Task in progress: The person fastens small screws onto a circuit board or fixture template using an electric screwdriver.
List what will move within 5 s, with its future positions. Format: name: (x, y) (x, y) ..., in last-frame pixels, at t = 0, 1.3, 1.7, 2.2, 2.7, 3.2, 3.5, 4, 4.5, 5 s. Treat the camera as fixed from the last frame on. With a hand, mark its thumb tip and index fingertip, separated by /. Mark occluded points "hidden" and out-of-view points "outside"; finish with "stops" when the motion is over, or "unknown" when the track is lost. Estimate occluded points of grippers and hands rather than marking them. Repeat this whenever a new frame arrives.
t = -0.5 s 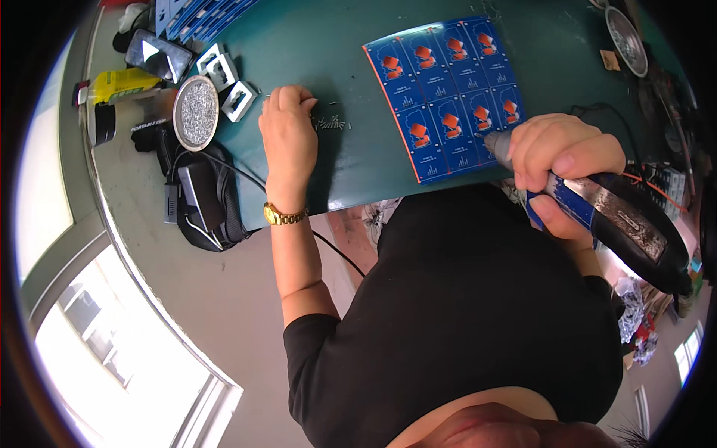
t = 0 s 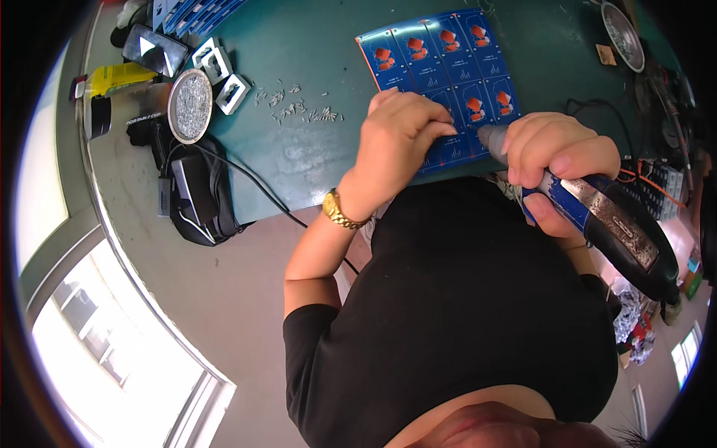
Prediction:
blue and black electric screwdriver: (583, 205) (585, 208) (566, 195) (588, 157) (571, 224) (560, 241) (578, 219) (574, 212) (566, 204) (516, 195)
left hand: (445, 129)/(441, 120) (452, 135)/(452, 120) (319, 106)/(301, 91) (356, 97)/(356, 93) (435, 136)/(437, 127) (433, 134)/(437, 125) (431, 137)/(431, 132) (435, 137)/(435, 131) (437, 137)/(434, 132) (441, 154)/(440, 125)
right hand: (521, 200)/(552, 172) (519, 196)/(567, 172) (495, 184)/(529, 160) (526, 170)/(561, 120) (507, 210)/(536, 200) (504, 241)/(524, 224) (534, 219)/(596, 205) (536, 212)/(596, 195) (509, 202)/(566, 177) (455, 183)/(471, 140)

